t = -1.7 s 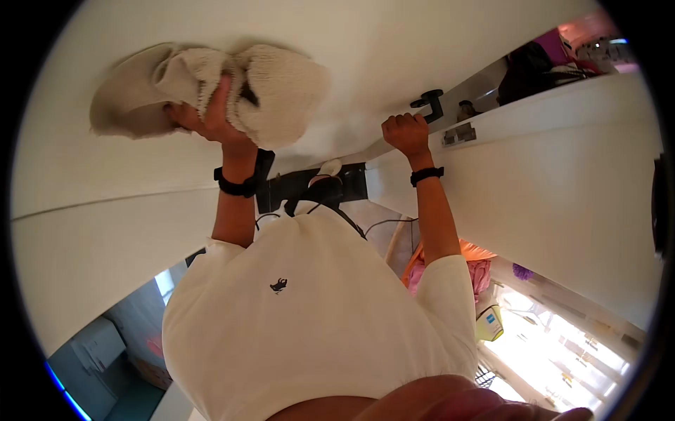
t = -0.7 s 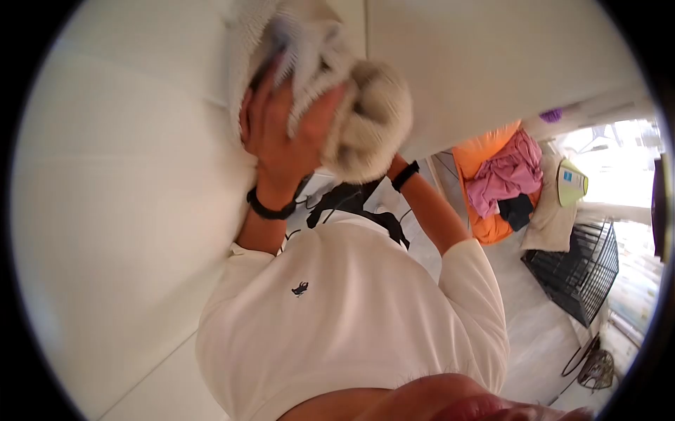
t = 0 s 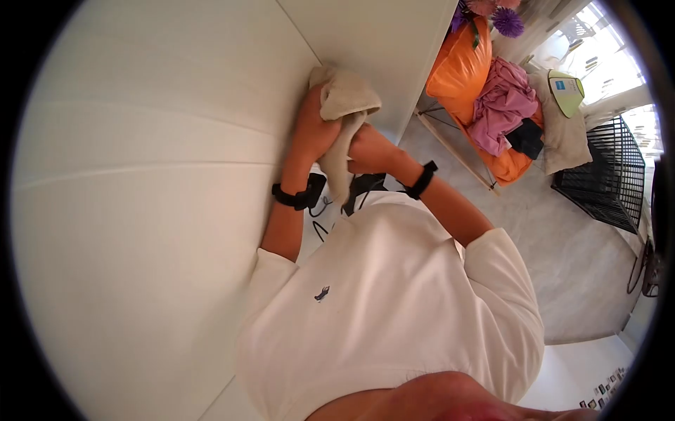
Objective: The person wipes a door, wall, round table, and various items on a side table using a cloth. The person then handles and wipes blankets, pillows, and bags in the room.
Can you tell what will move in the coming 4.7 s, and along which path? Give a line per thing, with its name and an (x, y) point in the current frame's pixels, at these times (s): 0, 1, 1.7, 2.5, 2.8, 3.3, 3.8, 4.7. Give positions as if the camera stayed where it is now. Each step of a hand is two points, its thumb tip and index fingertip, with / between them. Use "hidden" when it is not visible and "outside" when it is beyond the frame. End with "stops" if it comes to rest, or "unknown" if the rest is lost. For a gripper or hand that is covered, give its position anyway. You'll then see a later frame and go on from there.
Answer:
beige cleaning cloth: (343, 105) (327, 87) (310, 117) (315, 113) (312, 147) (302, 160) (246, 259) (212, 342)
left hand: (346, 106)/(335, 83) (340, 122)/(314, 110) (332, 138)/(314, 132) (271, 213)/(254, 197) (211, 370)/(200, 385) (204, 353)/(187, 373) (197, 362)/(181, 378) (216, 389)/(195, 407)
right hand: (339, 158)/(330, 146) (341, 119)/(321, 97) (326, 136)/(312, 117) (329, 142)/(313, 135) (321, 154)/(307, 145) (310, 166)/(302, 157) (256, 257)/(234, 243) (220, 344)/(176, 345)

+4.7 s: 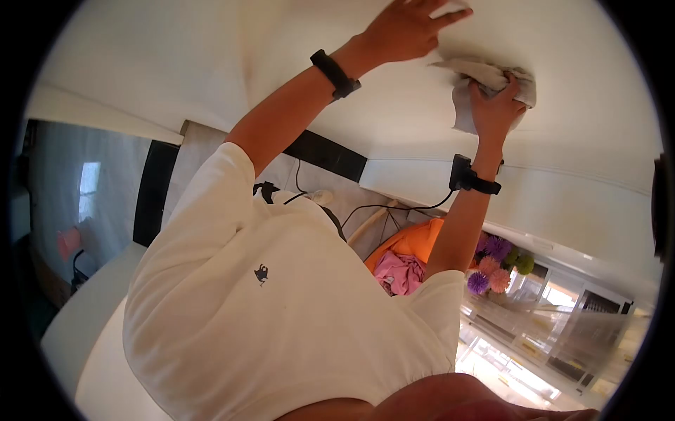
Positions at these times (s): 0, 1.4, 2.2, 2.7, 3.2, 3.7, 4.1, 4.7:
beige cleaning cloth: (487, 86) (245, 70) (274, 35) (260, 88) (268, 72) (266, 47) (270, 65) (302, 63)
left hand: (440, 31)/(471, 12) (239, 112)/(220, 76) (263, 85)/(248, 29) (268, 119)/(253, 77) (277, 118)/(253, 63) (269, 92)/(255, 62) (249, 94)/(260, 96) (330, 90)/(294, 74)
right hand: (472, 81)/(511, 73) (230, 71)/(269, 31) outside (254, 80)/(264, 54) (268, 73)/(274, 30) (242, 61)/outside (270, 70)/(262, 48) (318, 96)/(314, 64)

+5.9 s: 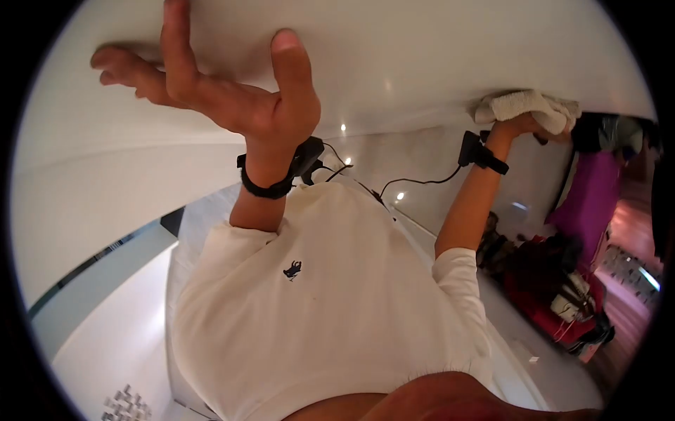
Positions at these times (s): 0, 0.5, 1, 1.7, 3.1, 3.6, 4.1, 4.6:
beige cleaning cloth: (525, 107) (481, 90) (467, 62) (453, 45) (555, 25) (571, 39) (580, 42) (580, 56)
white door with black handle: (353, 63) (255, 12) (215, 45) (585, 34) stops
left hand: (299, 42)/(169, 10) (490, 68)/(505, 62) (445, 46)/(457, 35) (440, 43)/(442, 16) (552, 24)/(555, 15) (565, 31)/(567, 32) (575, 34)/(575, 34) (559, 40)/(560, 39)
right hand: (531, 93)/(543, 97) (504, 85)/(525, 85) (481, 60)/(488, 47) (456, 59)/(453, 49) (555, 26)/(553, 17) (570, 35)/(574, 42) (584, 48)/(582, 49) (582, 56)/(581, 54)

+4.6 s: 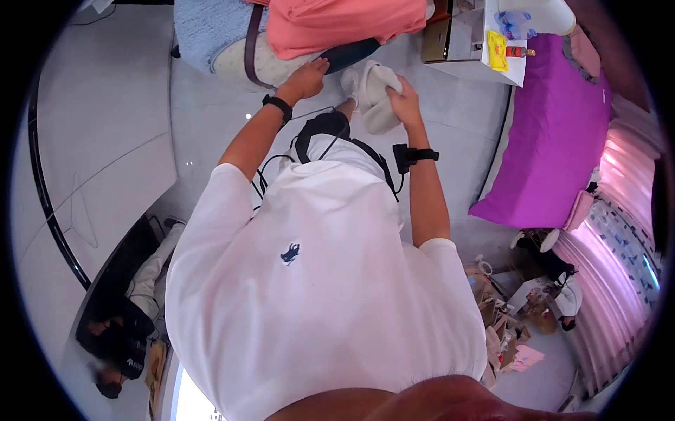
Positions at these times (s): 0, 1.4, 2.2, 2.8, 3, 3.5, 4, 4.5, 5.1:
beige cleaning cloth: (377, 97) (494, 36) (493, 16) outside outside outside outside outside outside
left hand: (316, 81)/(326, 63) (496, 31)/(491, 24) (481, 21)/(476, 15) (473, 2)/outside outside outside outside outside outside
right hand: (387, 87)/(389, 74) (508, 37)/(507, 23) (507, 25)/(503, 2) outside outside outside outside outside outside

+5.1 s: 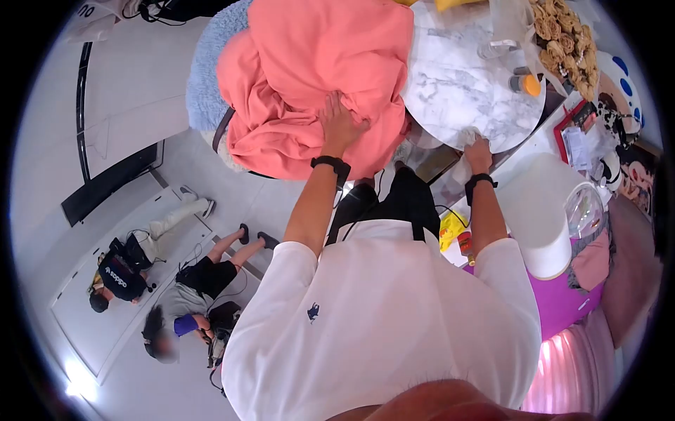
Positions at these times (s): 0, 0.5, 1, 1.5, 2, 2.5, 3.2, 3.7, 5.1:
beige cleaning cloth: (467, 142) (450, 139) (419, 116) (457, 128) (451, 83) (480, 141) (372, 173) (246, 197) (244, 177)
right hand: (463, 144)/(470, 132) (451, 142)/(448, 125) (423, 125)/(419, 109) (442, 131)/(446, 127) (446, 90)/(448, 83) (479, 133)/(485, 129) (369, 160)/(374, 145) (230, 188)/(226, 168) (269, 162)/(279, 127)

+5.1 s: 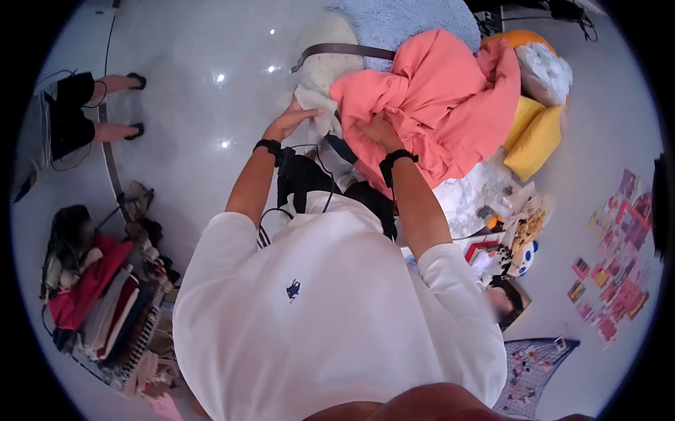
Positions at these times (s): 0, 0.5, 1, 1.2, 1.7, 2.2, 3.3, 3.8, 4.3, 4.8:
beige cleaning cloth: (316, 107) (311, 106) (302, 64) (294, 86) (298, 113) (324, 138) (472, 205) (454, 180) (450, 215) (450, 179)
left hand: (321, 114)/(317, 93) (315, 103)/(314, 94) (301, 78)/(307, 69) (302, 95)/(304, 84) (300, 121)/(301, 113) (315, 146)/(330, 137) (445, 172)/(456, 154) (434, 161)/(456, 138) (432, 156)/(444, 132) (433, 152)/(441, 127)
right hand: (354, 124)/(385, 110) (351, 138)/(363, 123) (529, 305)/(562, 284) (563, 344)/(589, 335) (510, 407)/(540, 401) (488, 405)/(523, 381) (466, 213)/(480, 210) (437, 186)/(452, 175) (449, 210)/(461, 210) (439, 186)/(450, 173)

